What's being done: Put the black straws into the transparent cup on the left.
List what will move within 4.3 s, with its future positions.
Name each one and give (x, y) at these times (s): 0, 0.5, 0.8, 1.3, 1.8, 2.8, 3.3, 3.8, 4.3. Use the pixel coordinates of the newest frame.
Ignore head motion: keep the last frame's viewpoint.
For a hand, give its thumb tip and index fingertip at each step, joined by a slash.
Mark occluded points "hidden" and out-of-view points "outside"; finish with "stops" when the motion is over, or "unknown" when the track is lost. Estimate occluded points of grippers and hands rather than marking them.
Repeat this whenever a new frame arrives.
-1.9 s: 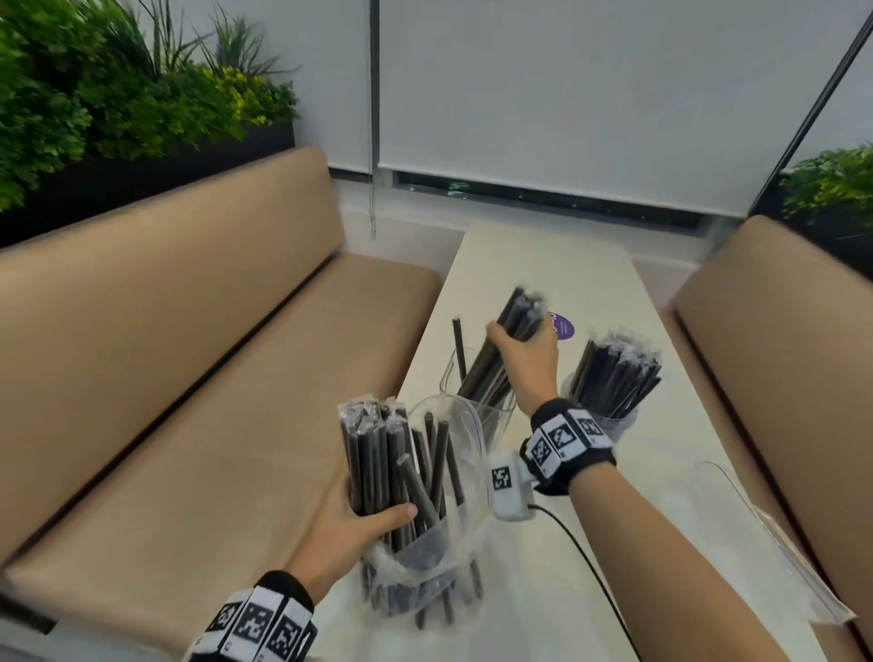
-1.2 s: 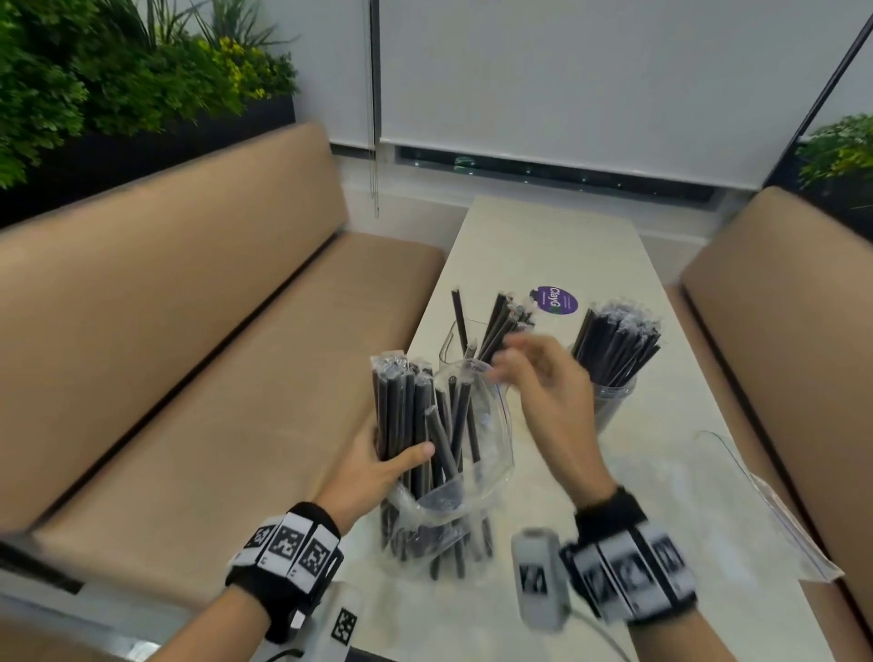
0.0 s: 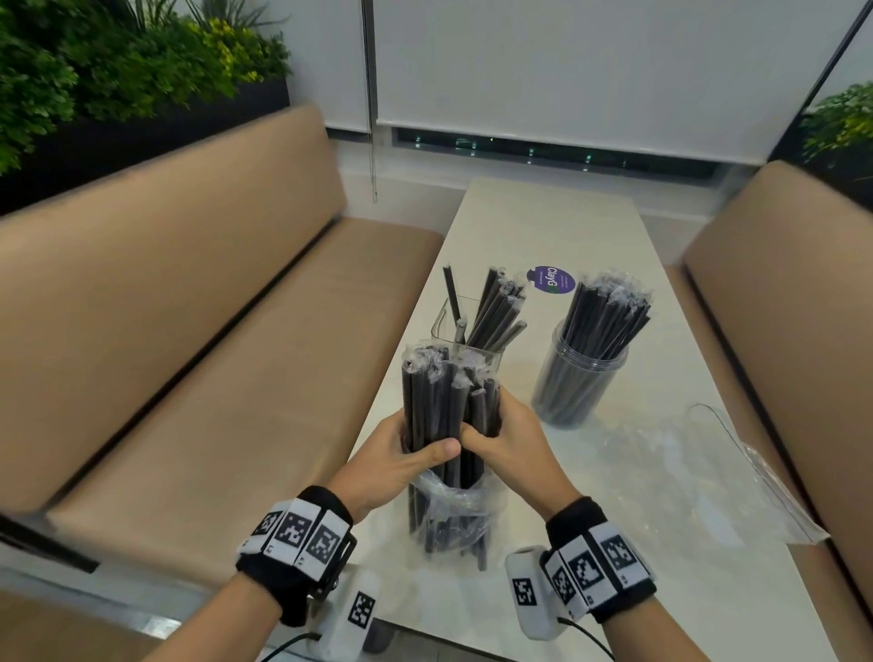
bunch of black straws: hidden (518, 368) (587, 195) (477, 306) (481, 328) hidden hidden hidden hidden
bunch of black straws: (442, 448) (417, 431) (388, 445) (360, 455) (368, 445) (381, 424) (413, 438) (472, 455) (601, 364)
clear plastic zip bag: (453, 494) (455, 470) (447, 471) (420, 486) (431, 484) (433, 471) (450, 487) (478, 488) (493, 547)
left hand: (457, 442)/(460, 411) (437, 417)/(431, 395) (412, 426)/(403, 400) (382, 440)/(374, 417) (387, 434)/(383, 413) (399, 418)/(395, 392) (430, 433)/(429, 405) (452, 472)/(462, 390) (477, 491)/(478, 466)
right hand: (451, 423)/(457, 391) (504, 337)/(504, 342) (586, 132)/(603, 127) (469, 275)/(480, 273) (445, 245)/(462, 215) (433, 366)/(447, 360) (454, 372)/(442, 367) (438, 411)/(466, 385) (580, 312)/(585, 313)

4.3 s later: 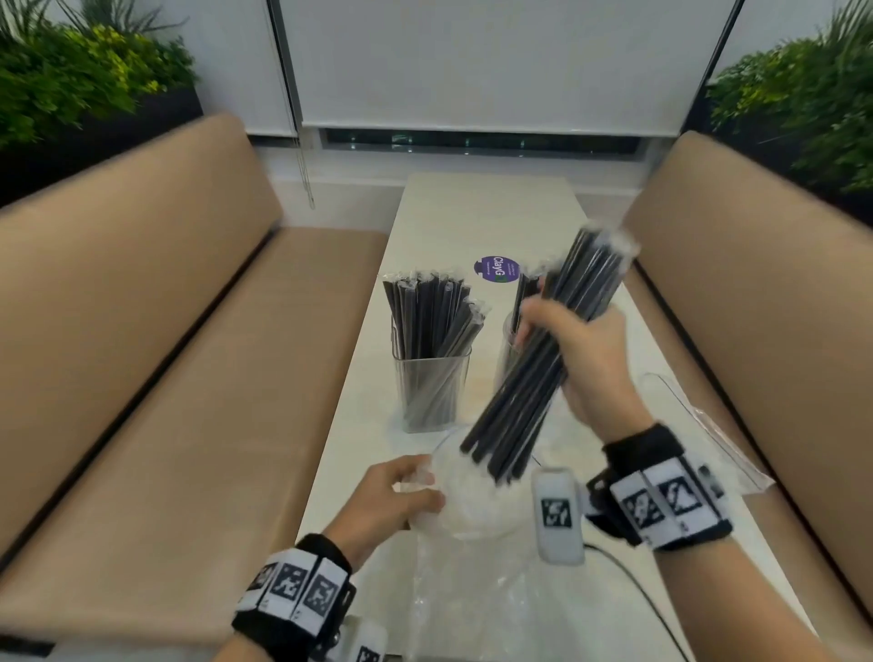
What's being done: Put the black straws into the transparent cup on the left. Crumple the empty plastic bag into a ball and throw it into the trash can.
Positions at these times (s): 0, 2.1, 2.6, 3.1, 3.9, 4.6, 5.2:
bunch of black straws: (548, 358) hidden (422, 341) hidden hidden hidden hidden
clear plastic zip bag: (475, 546) (511, 551) (511, 551) (511, 551) (511, 551) (511, 551) (482, 545)
clear plastic zip bag: (689, 437) (689, 437) (689, 437) (689, 437) (797, 392) (591, 474) (491, 527)

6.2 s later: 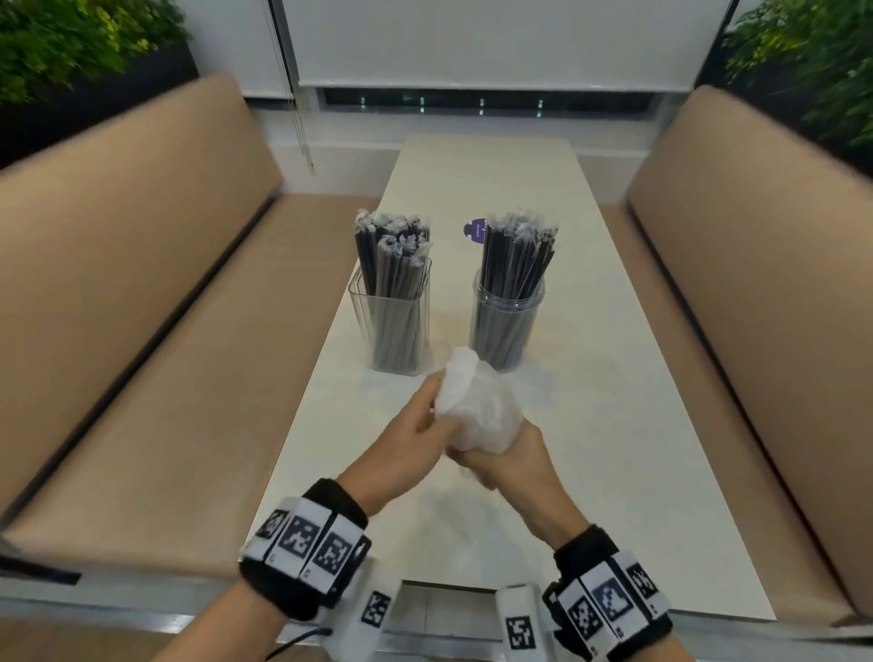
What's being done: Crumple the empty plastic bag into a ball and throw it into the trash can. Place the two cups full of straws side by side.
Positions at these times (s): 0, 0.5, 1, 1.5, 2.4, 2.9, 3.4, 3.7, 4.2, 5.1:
clear plastic zip bag: (476, 407) (419, 424) (269, 407) hidden hidden (283, 527) hidden hidden hidden hidden
clear plastic zip bag: (476, 403) (425, 423) (248, 407) hidden hidden (283, 527) hidden hidden hidden hidden
square transparent cup: (394, 328) (394, 328) (394, 328) (394, 328) (394, 328) (394, 328) (394, 328) (394, 328) (417, 311) (456, 227)
round transparent cup: (505, 325) (505, 325) (505, 325) (505, 325) (505, 325) (505, 325) (505, 325) (505, 325) (506, 312) (505, 227)
left hand: (466, 418)/(482, 374) (443, 398)/(411, 361) (180, 394)/(195, 372) unknown
right hand: (445, 452)/(462, 416) (442, 474)/(452, 393) (217, 410)/(239, 405) unknown

